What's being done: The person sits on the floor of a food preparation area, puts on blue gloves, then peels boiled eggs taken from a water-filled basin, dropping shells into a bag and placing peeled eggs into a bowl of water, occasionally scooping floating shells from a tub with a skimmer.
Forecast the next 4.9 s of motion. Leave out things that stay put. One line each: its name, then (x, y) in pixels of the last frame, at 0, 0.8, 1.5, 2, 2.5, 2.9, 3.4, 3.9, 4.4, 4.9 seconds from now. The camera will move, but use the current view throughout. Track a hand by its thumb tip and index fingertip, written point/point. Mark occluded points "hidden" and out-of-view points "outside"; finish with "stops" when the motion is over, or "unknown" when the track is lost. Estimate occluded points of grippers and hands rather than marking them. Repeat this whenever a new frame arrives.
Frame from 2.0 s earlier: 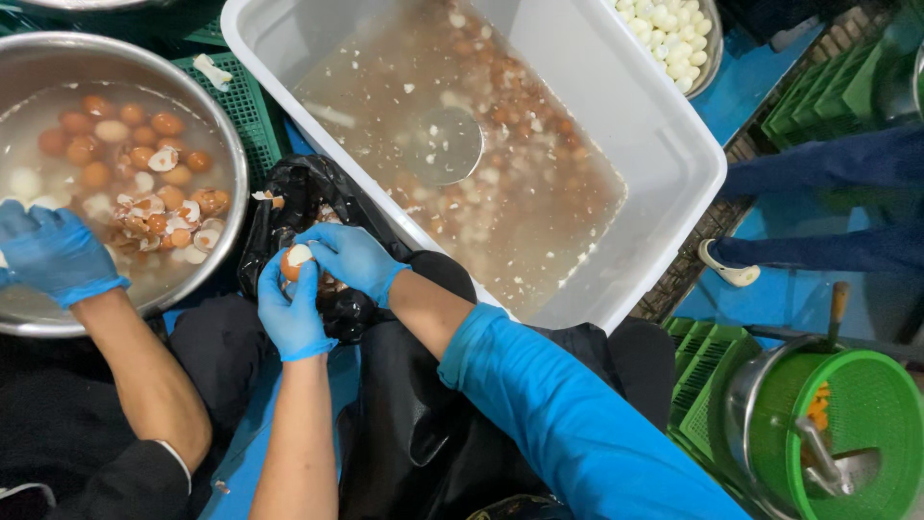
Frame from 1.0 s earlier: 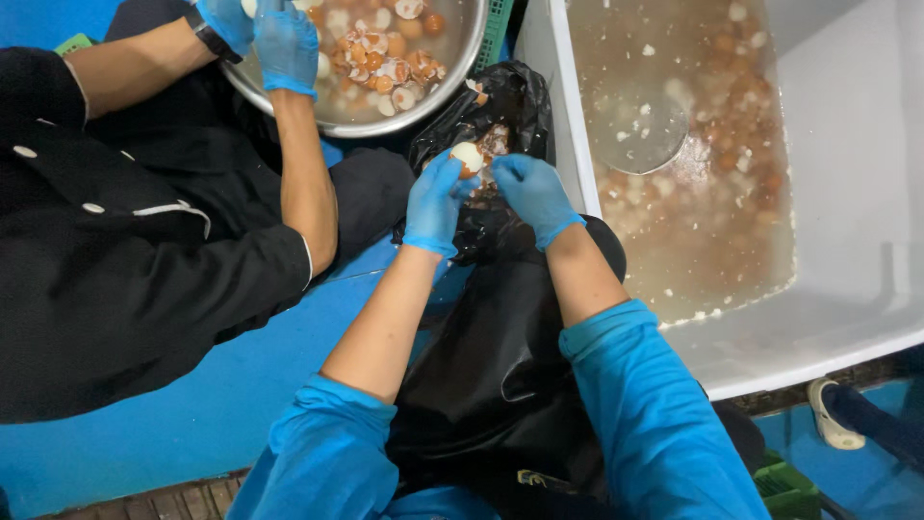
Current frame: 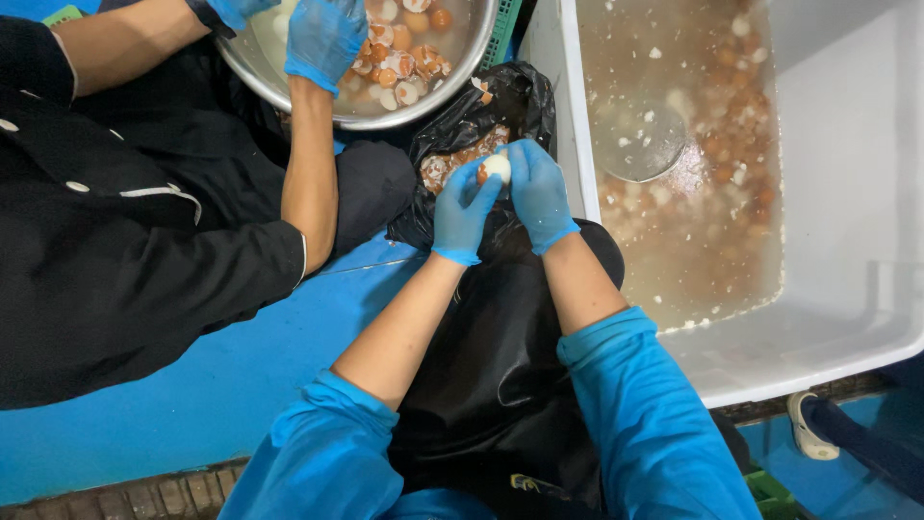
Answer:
boiled egg: (494, 170) (472, 161) (492, 179) (505, 166) (496, 176) (478, 181) (463, 187) (490, 171) (493, 169) (459, 182)
left hand: (501, 173)/(491, 151) (468, 163)/(471, 136) (490, 163)/(495, 153) (486, 161)/(499, 153) (506, 165)/(503, 153) (467, 150)/(502, 150) (463, 174)/(468, 126) (486, 158)/(492, 127) (482, 159)/(488, 131) (429, 143)/(478, 133)
right hand: (513, 149)/(504, 152) (506, 159)/(499, 148) (502, 161)/(498, 147) (523, 147)/(507, 140) (514, 151)/(503, 144) (531, 141)/(521, 133) (512, 162)/(508, 151) (503, 172)/(483, 157) (489, 181)/(488, 149) (526, 156)/(523, 142)

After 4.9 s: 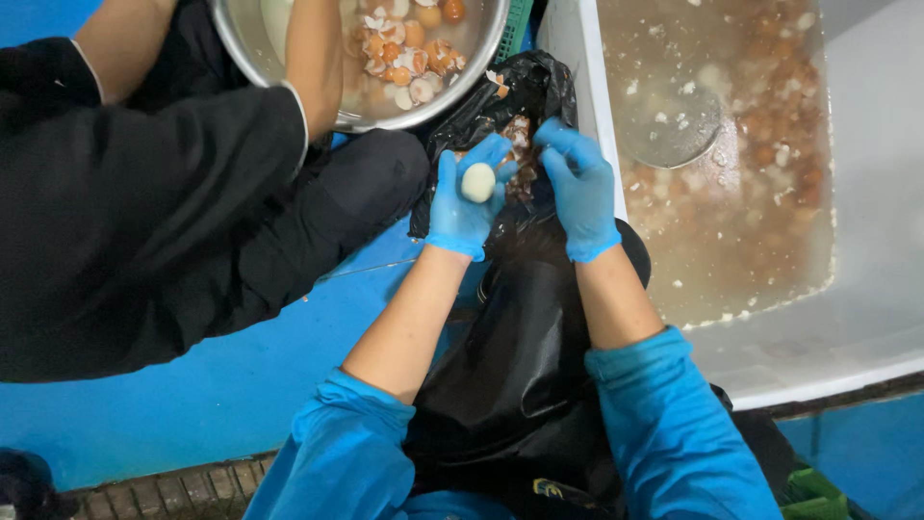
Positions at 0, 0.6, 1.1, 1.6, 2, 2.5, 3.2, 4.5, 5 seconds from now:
boiled egg: (478, 182) (512, 26) hidden hidden hidden hidden hidden hidden hidden
metal wire skimmer: (660, 108) (660, 108) (660, 108) (660, 108) (660, 108) (652, 95) (683, 109) (704, 309) (699, 313)
left hand: (445, 143)/(496, 129) outside outside outside (633, 74)/(629, 70) (626, 72)/(633, 60) (618, 73)/(623, 68) (613, 66)/(613, 67) unknown
right hand: (547, 152)/(543, 137) (610, 259)/(630, 230) (598, 291)/(621, 245) (590, 268)/(616, 244) (617, 165)/(612, 176) (622, 44)/(620, 41) (640, 77)/(642, 73) (766, 291)/(745, 289) (770, 309)/(746, 302)

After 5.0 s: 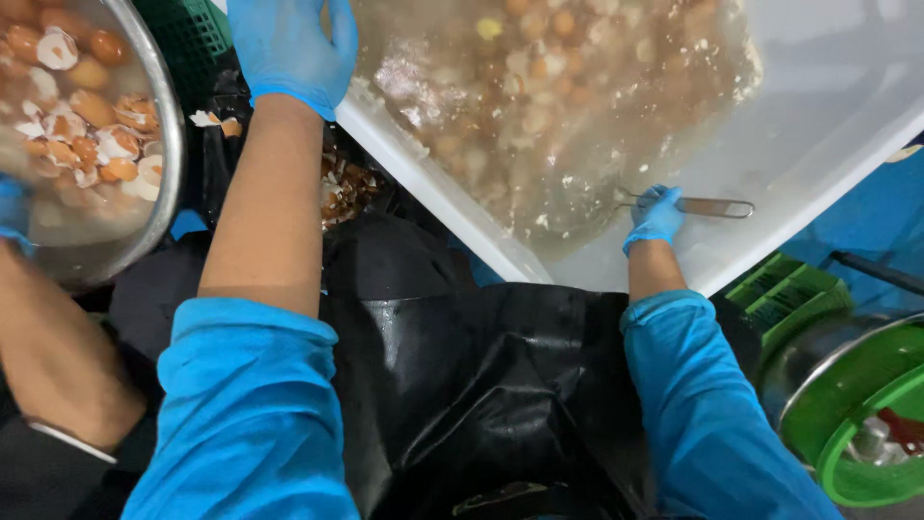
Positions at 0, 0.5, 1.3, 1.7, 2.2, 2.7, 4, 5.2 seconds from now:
metal wire skimmer: (621, 199) (579, 191) (538, 156) (584, 177) (628, 179) (639, 193) (588, 291) hidden
boiled egg: hidden hidden hidden (490, 84) (524, 74) (510, 80) (541, 234) (303, 231)
right hand: (693, 158)/(665, 162) (645, 162)/(614, 166) (632, 156)/(588, 147) (696, 178)/(645, 166) (740, 221)/(688, 203) (736, 214)/(689, 199) (592, 220)/(585, 176) (292, 285)/(257, 238)

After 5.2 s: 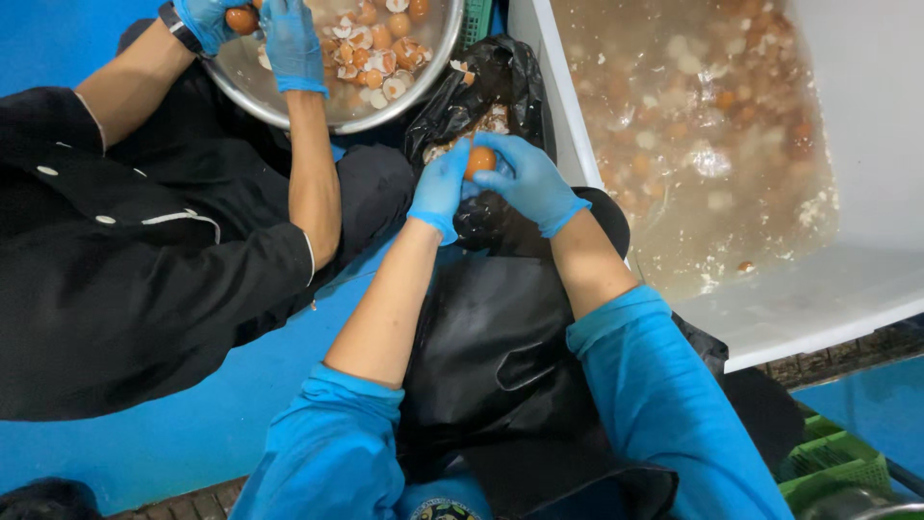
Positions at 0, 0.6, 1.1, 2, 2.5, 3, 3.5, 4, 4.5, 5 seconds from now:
boiled egg: (479, 162) (484, 158) (477, 153) (473, 145) (471, 145) (477, 149) (470, 144) (465, 145) (470, 147) (467, 139)
left hand: (465, 133)/(483, 143) (471, 133)/(490, 162) (478, 152)/(476, 134) (470, 146)/(469, 119) (465, 137)/(470, 123) (468, 134)/(475, 128) (462, 149)/(462, 123) (466, 137)/(467, 126) (473, 140)/(469, 131) (468, 142)/(461, 120)
right hand: (475, 176)/(473, 134) (482, 159)/(477, 132) (493, 149)/(482, 128) (501, 128)/(489, 117) (476, 134)/(471, 115) (485, 127)/(480, 121) (491, 126)/(482, 115) (475, 135)/(472, 119) (485, 126)/(480, 121) (493, 117)/(490, 119)

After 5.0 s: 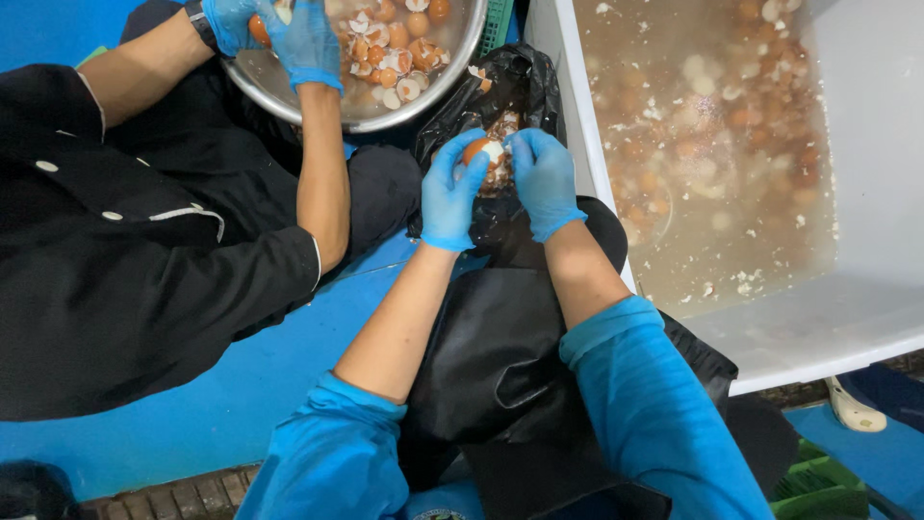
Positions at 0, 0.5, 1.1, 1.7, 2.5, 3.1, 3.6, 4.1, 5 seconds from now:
boiled egg: (482, 153) (481, 152) (492, 154) (501, 155) (472, 154) (489, 150) (493, 152) (501, 153) (493, 159)
left hand: (484, 158)/(478, 134) (480, 159)/(473, 128) (498, 154)/(494, 138) (503, 150)/(501, 133) (461, 133)/(470, 127) (501, 146)/(496, 124) (504, 158)/(494, 128) (500, 153)/(500, 129) (492, 152)/(496, 137)
right hand: (512, 134)/(508, 135) (501, 144)/(498, 125) (507, 144)/(500, 132) (518, 132)/(504, 132) (505, 139)/(503, 134) (494, 136)/(487, 117) (507, 135)/(497, 129) (516, 130)/(504, 129) (501, 145)/(491, 136)

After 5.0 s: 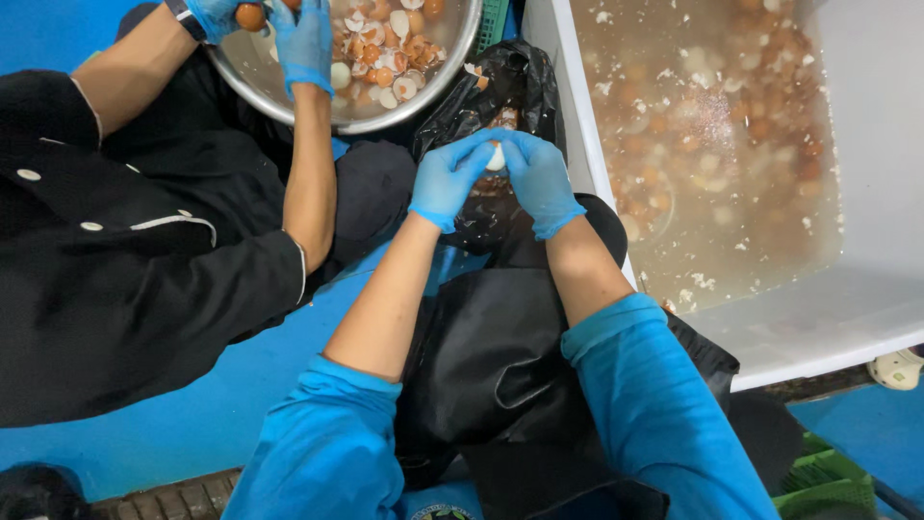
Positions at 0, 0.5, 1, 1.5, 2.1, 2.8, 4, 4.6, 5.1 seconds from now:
boiled egg: (492, 155) (498, 153) (498, 152) (493, 153) (489, 158) (489, 163) (491, 158) (489, 154) (464, 145)
left hand: (491, 148)/(495, 132) (500, 140)/(494, 121) (493, 149)/(500, 130) (491, 159)/(493, 124) (490, 155)/(485, 117) (489, 158)/(485, 135) (485, 149)/(483, 124) (471, 142)/(484, 123) (447, 141)/(459, 106)

